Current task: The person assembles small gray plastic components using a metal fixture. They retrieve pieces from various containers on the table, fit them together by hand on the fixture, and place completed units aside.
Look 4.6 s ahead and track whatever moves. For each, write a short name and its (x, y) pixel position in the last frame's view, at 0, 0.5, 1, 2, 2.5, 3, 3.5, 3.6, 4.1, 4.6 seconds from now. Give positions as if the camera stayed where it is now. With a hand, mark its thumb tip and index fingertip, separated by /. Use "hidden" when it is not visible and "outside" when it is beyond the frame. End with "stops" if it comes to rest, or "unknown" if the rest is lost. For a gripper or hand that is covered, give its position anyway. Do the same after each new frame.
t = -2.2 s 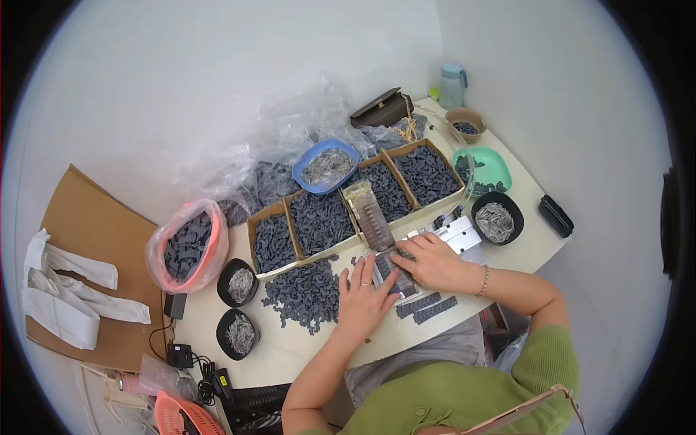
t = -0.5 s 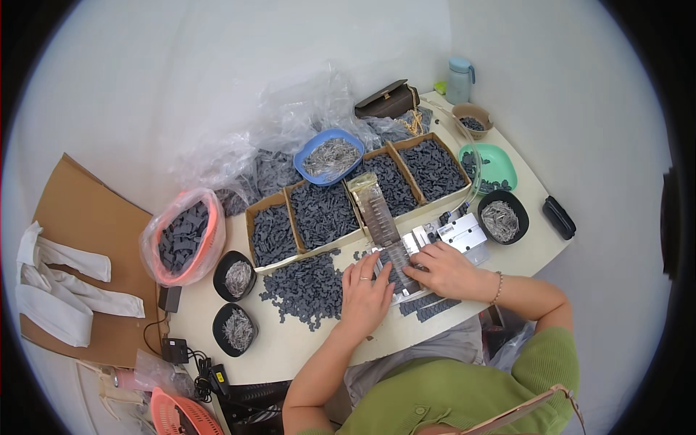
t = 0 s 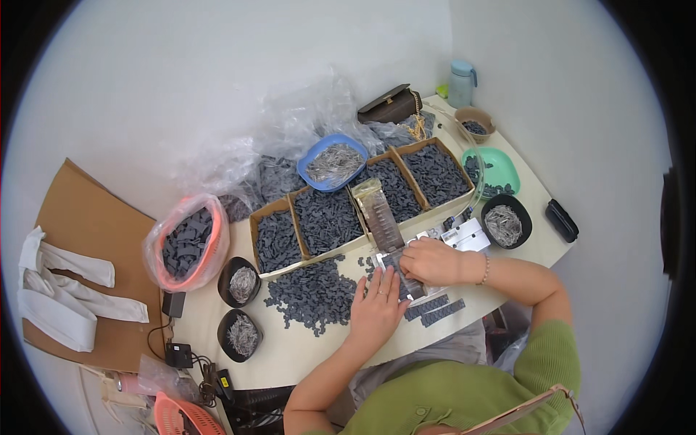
hinged brown metal fixture lid: (378, 215) (377, 216) (403, 273) (377, 215) stops
left hand: (406, 301)/(396, 278) (366, 279)/(365, 264) (360, 282)/(358, 274) (398, 300)/(395, 287) (392, 284)/(389, 283) (235, 227)/(229, 221) (283, 228)/(287, 217) (309, 238)/(310, 229) (398, 298)/(395, 295) (381, 298)/(381, 292)
right hand: (408, 274)/(410, 268) (365, 181)/(365, 167) (425, 315)/(416, 309) (393, 186)/(384, 172) (435, 179)/(432, 175) (432, 207)/(429, 201) (415, 256)/(407, 247) (415, 258)/(406, 250) (411, 278)/(403, 272) (415, 302)/(404, 294)

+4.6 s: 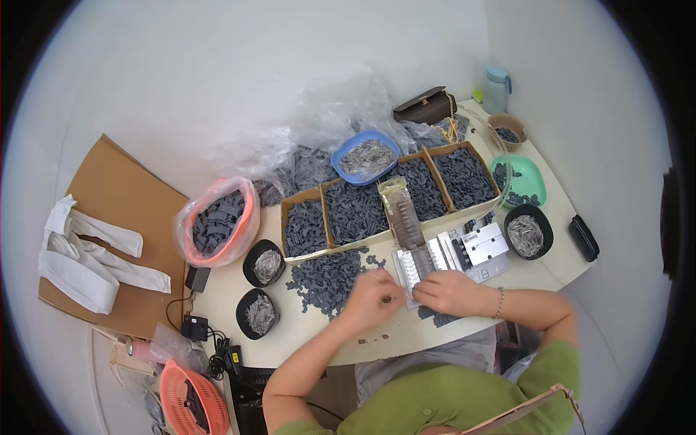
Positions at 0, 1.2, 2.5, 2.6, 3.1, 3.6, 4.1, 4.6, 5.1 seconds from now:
left hand: (399, 293)/(399, 287) (408, 300)/(416, 284) (381, 260)/(380, 259) (388, 264)/(387, 263) (409, 291)/(413, 272) (352, 278)/(354, 270) (357, 269)/(358, 267) (354, 274)/(359, 269) (396, 270)/(396, 258)
right hand: (430, 301)/(421, 292) (425, 206)/(421, 203) (417, 277)/(416, 271) (424, 282)/(421, 274) (416, 262)/(409, 257) (392, 261)/(388, 259) (425, 279)/(414, 271) (387, 283)/(383, 278) (420, 258)/(418, 252)

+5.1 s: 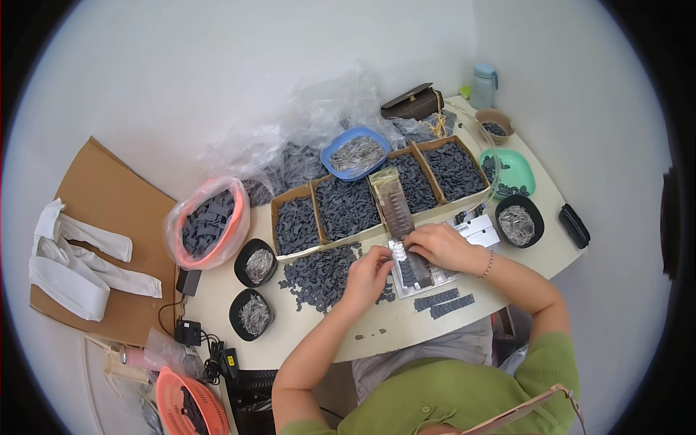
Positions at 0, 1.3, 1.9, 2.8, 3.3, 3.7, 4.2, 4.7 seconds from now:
left hand: (389, 264)/(389, 253) (355, 264)/(356, 259) (383, 261)/(381, 254) (319, 288)/(314, 278) (247, 313)/(244, 313) (252, 308)/(249, 306) (240, 311)/(237, 310) (410, 283)/(412, 270)
right hand: (413, 251)/(411, 246) (415, 267)/(405, 256) (497, 179)/(500, 174) (406, 253)/(402, 247) (490, 213)/(488, 207) (514, 223)/(516, 220) (430, 274)/(429, 271) (440, 276)/(428, 265)

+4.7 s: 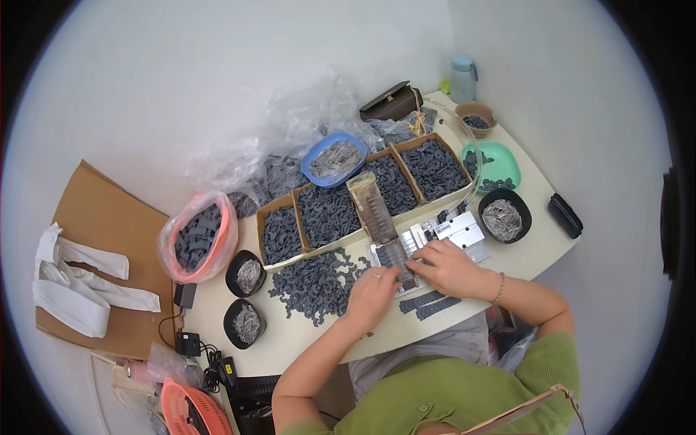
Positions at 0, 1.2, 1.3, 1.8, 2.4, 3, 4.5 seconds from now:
left hand: (396, 285)/(396, 272) (247, 282)/(245, 280) (248, 281)/(247, 280) (251, 280)/(248, 278) (393, 279)/(392, 277) (397, 291)/(399, 270) (405, 283)/(393, 250)
right hand: (426, 276)/(413, 266) (397, 231)/(392, 215) (371, 179)/(369, 174) (349, 164)/(348, 162) (352, 154)/(353, 154) (395, 253)/(395, 247) (414, 261)/(402, 246)

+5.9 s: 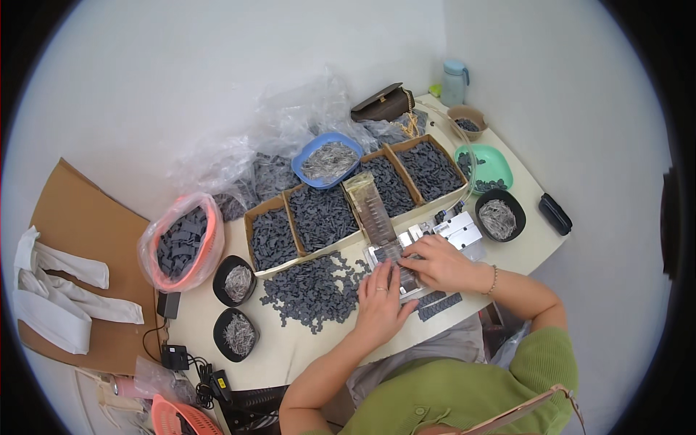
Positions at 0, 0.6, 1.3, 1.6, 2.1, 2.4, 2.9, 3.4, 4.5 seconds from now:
hinged brown metal fixture lid: (371, 209) (371, 209) (373, 211) (397, 266) (397, 265) (378, 219) (371, 209) stops
left hand: (414, 302)/(397, 268) (397, 295)/(385, 270) (383, 279)/(372, 254) (360, 270)/(353, 251) (356, 274)/(353, 258) (390, 297)/(389, 282) (394, 295)/(393, 284) (393, 295)/(392, 283) (201, 226)/(196, 220)
right hand: (420, 273)/(405, 264) (401, 266)/(401, 257) (364, 183)/(364, 169) (418, 296)/(408, 292) (419, 308)/(407, 301) (386, 214)/(378, 194) (468, 336)/(468, 347) (475, 366)/(483, 359) (439, 184)/(435, 181)

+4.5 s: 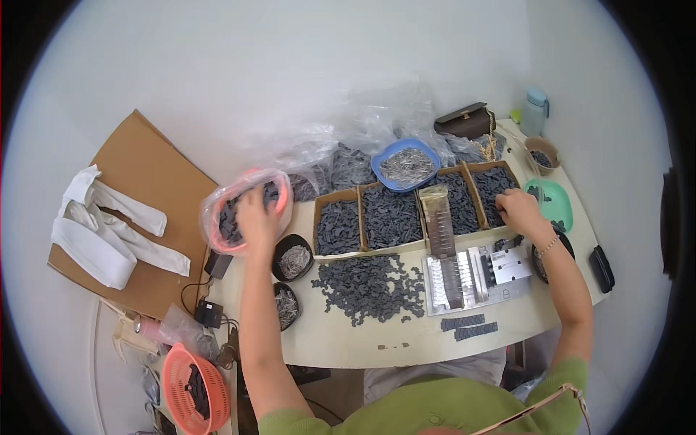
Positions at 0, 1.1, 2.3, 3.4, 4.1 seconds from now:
left hand: (272, 200)/(268, 193) (437, 311)/(437, 303) (430, 304)/(439, 292) (409, 286)/(410, 282) (425, 308)/(432, 294)
right hand: (505, 211)/(502, 207) (451, 296)/(447, 290) (461, 211)/(460, 209) (448, 295)/(443, 287) (416, 268)/(411, 266)

